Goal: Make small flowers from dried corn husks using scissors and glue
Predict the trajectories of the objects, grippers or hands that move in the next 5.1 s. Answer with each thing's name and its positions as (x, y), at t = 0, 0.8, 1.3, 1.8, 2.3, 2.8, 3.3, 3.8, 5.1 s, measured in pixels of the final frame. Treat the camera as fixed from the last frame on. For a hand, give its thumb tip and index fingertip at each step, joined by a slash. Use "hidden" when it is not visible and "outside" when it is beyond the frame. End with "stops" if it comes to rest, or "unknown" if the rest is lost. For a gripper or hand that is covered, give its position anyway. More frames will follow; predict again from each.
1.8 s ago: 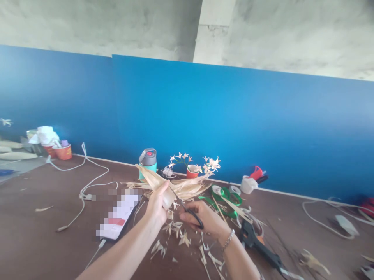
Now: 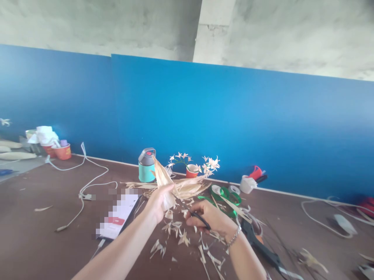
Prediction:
dried corn husk: (163, 178) (159, 178) (159, 178) (159, 178) (159, 178) (158, 179) (156, 180) (153, 182) (150, 183)
left hand: (176, 184)/(177, 188) (173, 181)/(172, 182) (173, 181)/(172, 182) (173, 181)/(172, 183) (173, 181)/(172, 181) (172, 181)/(172, 181) (171, 181)/(170, 180) (168, 181)/(167, 180) (165, 180)/(164, 178)

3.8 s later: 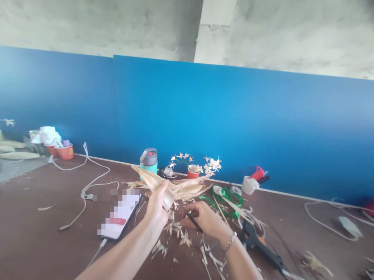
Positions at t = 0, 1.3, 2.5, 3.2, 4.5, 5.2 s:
dried corn husk: (154, 182) (151, 183) (166, 177) (167, 181) (163, 181) (172, 186)
black-handled scissors: (189, 215) (188, 215) (197, 215) (199, 218) (192, 200) (194, 199)
left hand: (169, 182)/(169, 180) (167, 180)/(166, 178) (178, 184)/(178, 186) (179, 190)/(177, 192) (176, 186)/(173, 188) (185, 193)/(183, 193)
right hand: (180, 225)/(183, 224) (181, 225)/(184, 223) (192, 224)/(193, 225) (194, 230)/(197, 228) (192, 211)/(188, 204) (184, 203)/(188, 195)

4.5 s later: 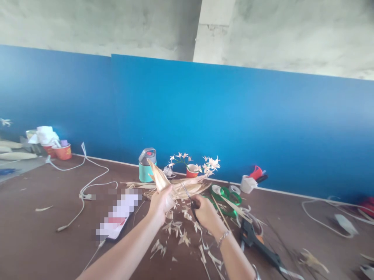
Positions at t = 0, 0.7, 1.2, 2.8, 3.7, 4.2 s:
dried corn husk: (161, 181) (171, 185) (166, 182) (152, 182) stops
black-handled scissors: (191, 199) (192, 199) (198, 197) (181, 211) stops
left hand: (174, 186)/(172, 187) (184, 193)/(182, 192) (177, 189)/(177, 187) (165, 182)/(162, 186) stops
right hand: (191, 210)/(187, 203) (183, 202)/(187, 195) (187, 200)/(189, 196) (172, 218)/(177, 222) (172, 218)/(179, 224) (173, 219)/(180, 224)

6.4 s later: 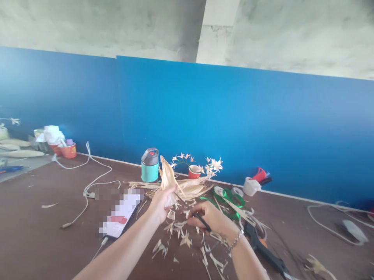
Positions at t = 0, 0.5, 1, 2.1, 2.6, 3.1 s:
dried corn husk: (168, 179) (168, 179) (165, 177) (164, 177) (161, 177) hidden
left hand: (177, 185)/(176, 186) (178, 184)/(177, 186) (173, 181)/(172, 183) stops

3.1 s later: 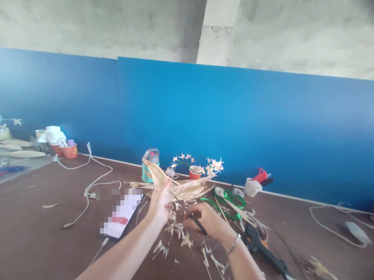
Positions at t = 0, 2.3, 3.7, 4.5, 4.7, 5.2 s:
dried corn husk: hidden (158, 182) (170, 188) (168, 182) (175, 183) (176, 184)
black-handled scissors: (191, 215) (184, 217) (194, 201) (200, 198) (197, 199) (205, 194)
right hand: (183, 226)/(186, 226) (171, 224)/(175, 224) (183, 205)/(188, 197) (190, 201)/(190, 196) (188, 201)/(190, 194) (194, 194)/(194, 194)

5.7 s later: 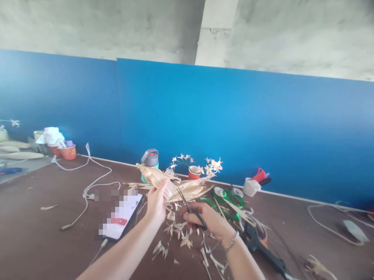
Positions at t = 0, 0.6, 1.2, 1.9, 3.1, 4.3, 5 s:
dried corn husk: (159, 180) (162, 182) (163, 182) (165, 181) (170, 180) (172, 180) (169, 177)
black-handled scissors: (191, 209) (190, 208) (190, 208) (191, 208) (192, 208) (193, 209) (196, 215)
left hand: (169, 181)/(167, 180) (173, 183)/(172, 186) (174, 183)/(173, 184) (175, 183)/(175, 183) stops
right hand: (184, 216)/(182, 217) (181, 213)/(182, 216) (182, 211)/(186, 217) (182, 212)/(187, 217) (185, 214)/(189, 217) (188, 216)/(191, 219) (190, 224)/(190, 224)

